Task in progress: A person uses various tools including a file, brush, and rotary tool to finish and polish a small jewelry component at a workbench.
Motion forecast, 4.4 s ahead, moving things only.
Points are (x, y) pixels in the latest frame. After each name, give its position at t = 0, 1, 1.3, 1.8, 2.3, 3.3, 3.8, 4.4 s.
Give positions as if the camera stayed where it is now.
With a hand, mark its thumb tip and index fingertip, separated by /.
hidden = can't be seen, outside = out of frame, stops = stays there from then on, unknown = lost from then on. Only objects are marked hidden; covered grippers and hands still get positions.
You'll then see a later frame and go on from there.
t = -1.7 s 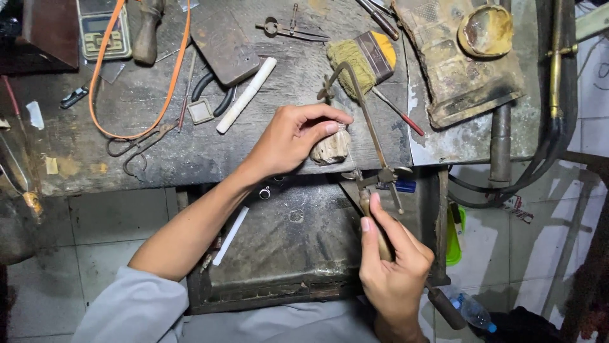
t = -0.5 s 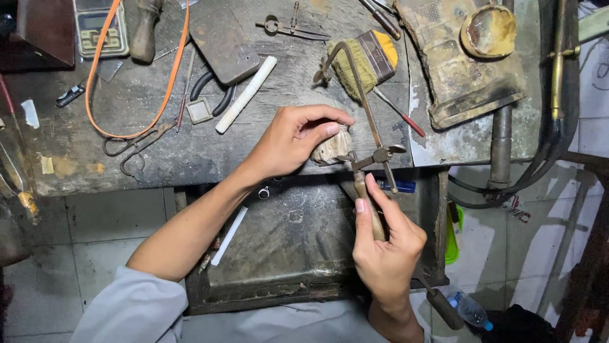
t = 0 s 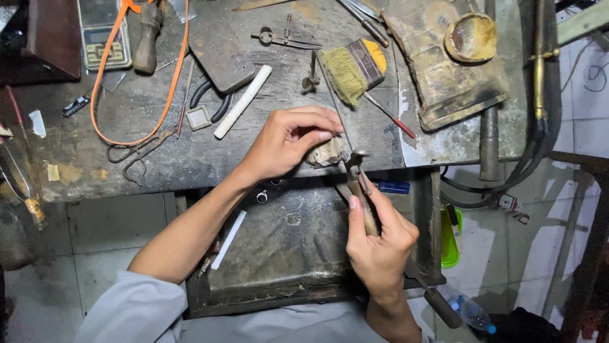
jeweler's saw with wooden handle: (352, 152) (294, 258) (245, 236) (248, 180) (257, 204) (339, 251) (340, 244) (356, 230)
small silver ring piece: (339, 136) (288, 200) (271, 222) (265, 175) (276, 196) (340, 239) (336, 235) (342, 214)
left hand: (331, 135)/(341, 133) outside (186, 320)/(180, 316) (149, 182)/(143, 204) (173, 277)/(159, 266) (324, 246)/(342, 235) (328, 246)/(332, 235) (324, 245)/(337, 217)
right hand: (356, 198)/(365, 179) (330, 223)/(318, 256) (330, 184)/(325, 199) (327, 181)/(331, 196) (318, 199)/(306, 205) (345, 296)/(337, 252) (339, 260)/(337, 244) (347, 249)/(352, 247)

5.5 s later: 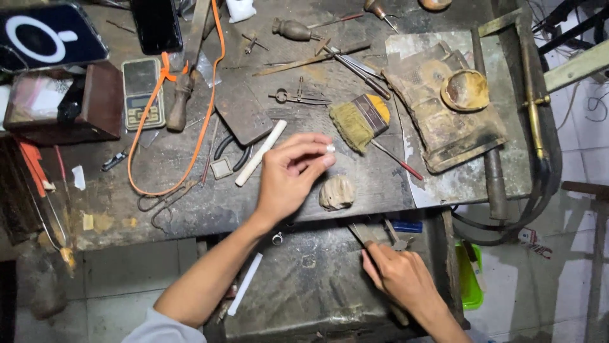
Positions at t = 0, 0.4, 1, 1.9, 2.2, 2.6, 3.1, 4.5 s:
small silver ring piece: (330, 149) (334, 162) (340, 174) (338, 171) (333, 164) (334, 165) (333, 165) (339, 170)
red-handled needle file: (340, 19) (340, 19) (337, 9) (377, 166) (367, 144) (375, 129) (388, 206) (387, 219)
left hand: (333, 160)/(334, 153) (334, 170)/(335, 163) (342, 178)/(340, 177) (340, 173)/(336, 174) (336, 166)/(331, 168) (336, 167)/(332, 169) (336, 168)/(331, 169) (341, 175)/(338, 175)
right hand: (365, 253)/(369, 247) (377, 182)/(381, 188) (359, 9)/outside (381, 170)/(370, 175) (363, 152)/(359, 158) (373, 152)/(368, 161) (367, 224)/(373, 215) (393, 200)/(374, 192)

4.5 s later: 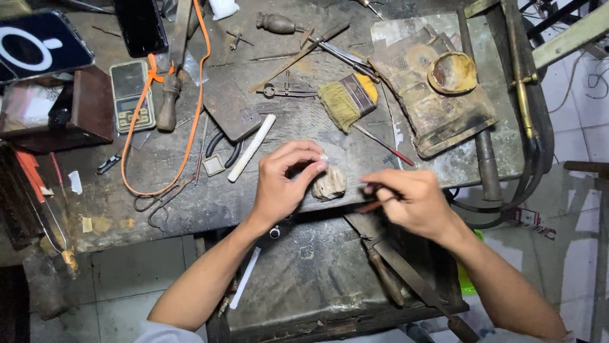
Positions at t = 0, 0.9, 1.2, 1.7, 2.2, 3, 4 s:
small silver ring piece: (324, 158) (331, 164) (332, 165) (334, 167) stops
red-handled needle file: (373, 204) (395, 148) (407, 180) (389, 183) (385, 185) (384, 177) (384, 170)
left hand: (326, 163)/(323, 163) (332, 169)/(328, 169) (332, 171)/(328, 170) stops
right hand: (379, 186)/(361, 178) (387, 158)/(368, 157) (380, 177)/(369, 169) (347, 172)/(354, 175) (344, 172)/(350, 175) stops

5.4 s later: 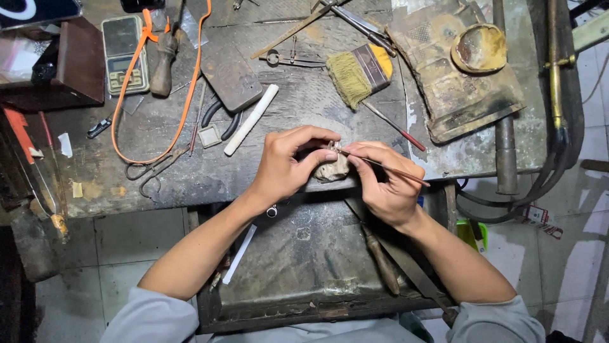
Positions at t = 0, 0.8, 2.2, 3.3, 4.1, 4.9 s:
red-handled needle file: (385, 167) (384, 143) (383, 171) (380, 169) (408, 164) (412, 142)
left hand: (337, 151)/(337, 139) (337, 152)/(338, 142) (338, 154)/(340, 142) (338, 153)/(337, 141) (336, 152)/(326, 134) (338, 151)/(330, 127)
right hand: (350, 152)/(352, 154) (353, 143)/(352, 145) (353, 155)/(349, 153) (349, 154)/(347, 154) (377, 149)/(367, 146) (384, 137)/(379, 128)

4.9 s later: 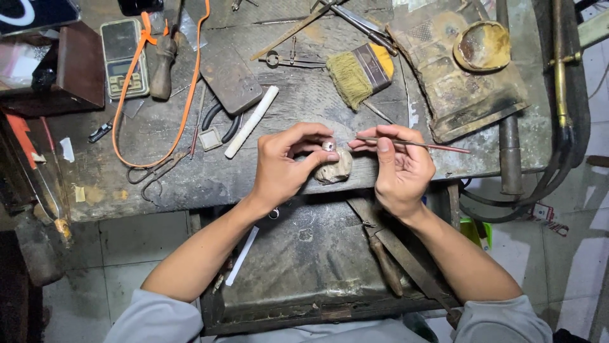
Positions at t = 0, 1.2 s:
red-handled needle file: (414, 144) (404, 155)
right hand: (385, 138)/(380, 129) (368, 147)/(369, 147)

